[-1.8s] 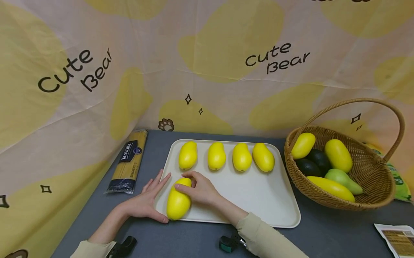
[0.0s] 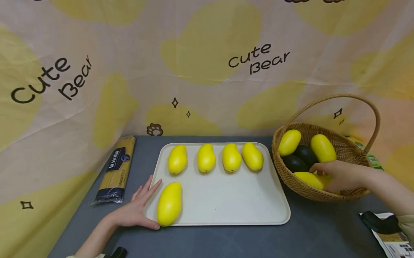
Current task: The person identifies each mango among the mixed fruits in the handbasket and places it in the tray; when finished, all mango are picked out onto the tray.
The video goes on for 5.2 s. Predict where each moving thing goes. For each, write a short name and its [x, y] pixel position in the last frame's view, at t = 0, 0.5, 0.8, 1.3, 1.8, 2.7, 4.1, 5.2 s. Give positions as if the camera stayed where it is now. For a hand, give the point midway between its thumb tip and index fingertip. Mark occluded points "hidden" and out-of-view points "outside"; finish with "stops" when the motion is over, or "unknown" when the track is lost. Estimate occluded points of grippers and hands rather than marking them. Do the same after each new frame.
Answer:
yellow mango: [313, 182] [313, 172] [314, 154] [265, 160] [229, 180] [210, 196] [203, 202] [203, 202]
right hand: [315, 182] [313, 169] [316, 148] [272, 148] [235, 165] [210, 180] [203, 186] [203, 186]

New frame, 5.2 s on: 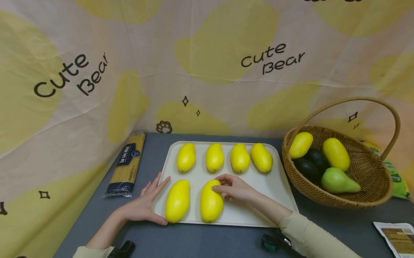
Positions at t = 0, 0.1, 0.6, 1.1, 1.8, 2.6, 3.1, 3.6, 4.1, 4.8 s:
yellow mango: [300, 145] [300, 145] [300, 145] [300, 145] [300, 145] [301, 145] [304, 146] [306, 147] [313, 143] [321, 147]
right hand: [211, 185] [211, 185] [214, 182] [240, 176] [305, 137] [305, 136] [306, 137] [310, 140] [320, 135] [331, 137]

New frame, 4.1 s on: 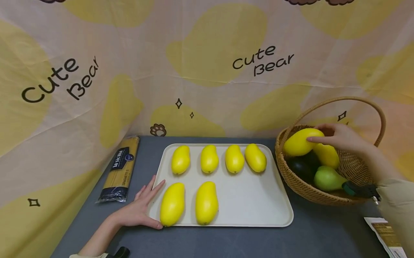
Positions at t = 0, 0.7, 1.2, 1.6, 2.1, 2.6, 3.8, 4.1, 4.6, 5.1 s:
yellow mango: [303, 142] [310, 145] [272, 168] [253, 186] [242, 198] [240, 200] [238, 203] stops
right hand: [311, 134] [321, 136] [277, 152] [254, 168] [241, 181] [239, 184] [236, 187] [236, 187] [237, 186] [247, 181]

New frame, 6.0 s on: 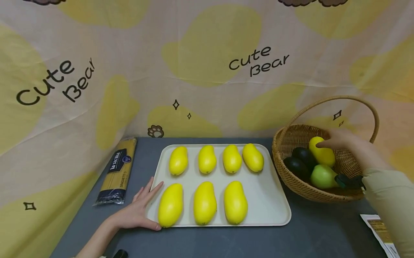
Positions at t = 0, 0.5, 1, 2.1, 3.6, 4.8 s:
yellow mango: [322, 153] [322, 150] [323, 147] [301, 154] [262, 200] [263, 204]

